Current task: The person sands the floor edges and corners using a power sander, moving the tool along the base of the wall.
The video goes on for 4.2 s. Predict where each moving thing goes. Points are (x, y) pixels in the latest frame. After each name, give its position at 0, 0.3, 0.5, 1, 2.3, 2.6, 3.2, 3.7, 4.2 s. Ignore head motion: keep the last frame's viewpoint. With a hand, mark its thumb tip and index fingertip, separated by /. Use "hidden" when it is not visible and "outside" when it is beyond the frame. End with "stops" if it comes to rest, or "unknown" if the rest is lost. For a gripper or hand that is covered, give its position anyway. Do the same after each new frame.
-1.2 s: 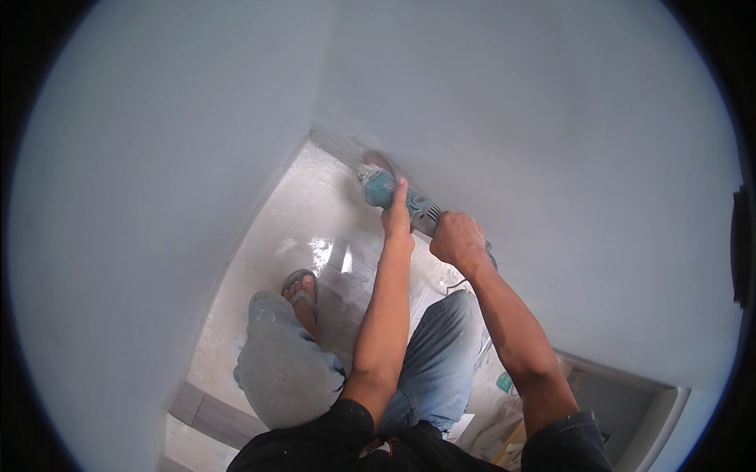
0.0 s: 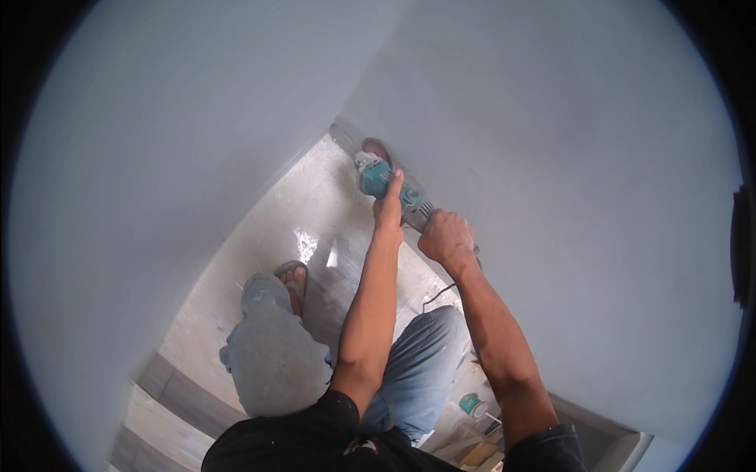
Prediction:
teal power sander: (408, 198) (421, 220) (406, 210) (413, 215) (419, 217) (410, 206) (423, 225) (426, 228) (394, 196)
left hand: (398, 173)/(396, 186) (412, 192)/(408, 207) (397, 182)/(395, 194) (404, 186)/(402, 200) (411, 186)/(407, 201) (401, 177)/(398, 190) (415, 194)/(410, 208) (416, 198)/(412, 214) (386, 167)/(384, 179)
right hand: (436, 235)/(436, 232) (446, 250)/(446, 248) (436, 242)/(436, 239) (441, 247)/(440, 246) (447, 246)/(447, 244) (438, 239)/(438, 238) (450, 253)/(450, 252) (450, 254)/(451, 253) (424, 229)/(423, 229)

